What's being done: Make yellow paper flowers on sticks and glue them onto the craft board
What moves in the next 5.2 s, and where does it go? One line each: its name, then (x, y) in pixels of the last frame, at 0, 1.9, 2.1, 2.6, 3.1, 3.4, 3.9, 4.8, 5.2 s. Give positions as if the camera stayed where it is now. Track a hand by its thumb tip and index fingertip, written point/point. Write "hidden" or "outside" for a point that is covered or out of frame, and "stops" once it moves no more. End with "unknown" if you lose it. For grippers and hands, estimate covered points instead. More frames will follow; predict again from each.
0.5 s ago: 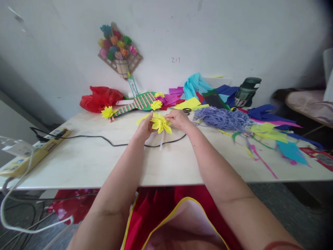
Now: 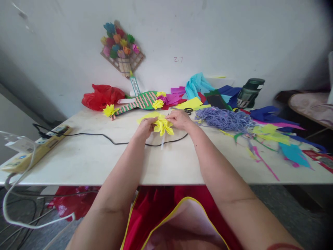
left hand: (159, 118)/(158, 120) (167, 125)/(163, 118) (168, 125)/(164, 120) (166, 124)/(164, 121) (164, 119)/(160, 113) (158, 114)/(156, 116) (162, 124)/(163, 119) (162, 123)/(159, 115) (163, 123)/(161, 115)

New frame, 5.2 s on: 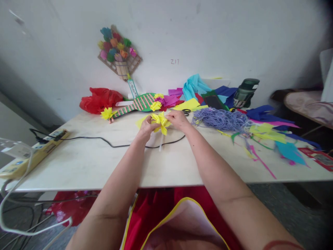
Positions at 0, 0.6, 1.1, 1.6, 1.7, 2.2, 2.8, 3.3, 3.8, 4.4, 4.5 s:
yellow paper flower on a stick: (161, 123) (161, 125) (162, 127) (162, 127) (162, 127) (161, 129) stops
left hand: (161, 125)/(159, 116) (161, 126)/(159, 117) (162, 127)/(158, 121) (158, 119)/(158, 121) (158, 119)/(158, 121) (158, 121)/(160, 123) (158, 125)/(158, 125) stops
right hand: (165, 117)/(164, 120) (167, 119)/(164, 119) (167, 121)/(165, 122) (167, 121)/(166, 123) (167, 121)/(165, 123) (166, 122)/(163, 124) (166, 124)/(161, 127) stops

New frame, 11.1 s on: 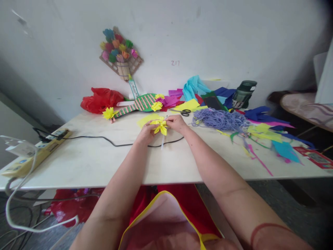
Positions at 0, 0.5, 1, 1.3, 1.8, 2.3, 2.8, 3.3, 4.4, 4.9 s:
left hand: (160, 126)/(158, 121) (159, 125)/(157, 121) (156, 121)/(155, 120) (157, 120)/(156, 120) (157, 121)/(156, 120) (157, 122)/(156, 119) (155, 123)/(155, 121) (153, 121)/(154, 119) (159, 121)/(158, 121) (159, 119)/(158, 120)

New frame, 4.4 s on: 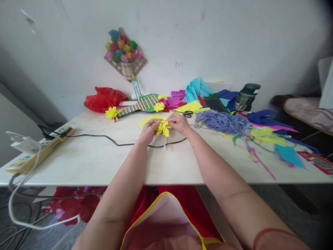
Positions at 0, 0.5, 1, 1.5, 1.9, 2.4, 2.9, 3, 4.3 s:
yellow paper flower on a stick: (163, 127) (164, 126) (157, 121) (156, 121) (155, 122) (158, 123) stops
white hot glue gun: (165, 140) (165, 140) (165, 140) (172, 125) (184, 113) (177, 112) (174, 114) stops
left hand: (162, 122)/(161, 121) (162, 120)/(160, 121) (153, 115)/(152, 117) (153, 115)/(151, 117) (151, 115)/(150, 117) (154, 117)/(153, 118) stops
right hand: (168, 122)/(164, 121) (169, 121)/(164, 118) (175, 125)/(173, 121) (176, 128)/(177, 124) (184, 121)/(183, 120) (171, 120)/(178, 121) (170, 122)/(175, 123) (170, 123)/(174, 123) (168, 124)/(172, 122)

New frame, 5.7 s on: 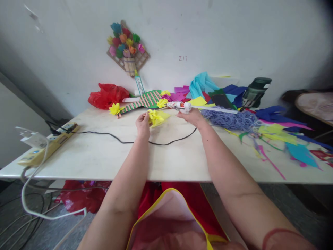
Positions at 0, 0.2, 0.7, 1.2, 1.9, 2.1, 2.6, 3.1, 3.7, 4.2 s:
yellow paper flower on a stick: (155, 117) (152, 116) (156, 116) (160, 117) (164, 121) stops
white hot glue gun: (182, 106) (181, 111) (175, 118) (172, 124) stops
left hand: (149, 110)/(149, 112) (145, 109)/(145, 113) (150, 110)/(149, 112) (156, 112)/(155, 113) (161, 116)/(160, 115) (163, 122)/(162, 115) stops
right hand: (176, 115)/(178, 113) (178, 119)/(180, 114) (179, 123)/(177, 118) (180, 114)/(179, 112) (171, 118)/(167, 117) (171, 118)/(167, 117) (172, 118)/(168, 116) (176, 117)/(173, 115) (177, 117)/(175, 116) (178, 117)/(176, 118)

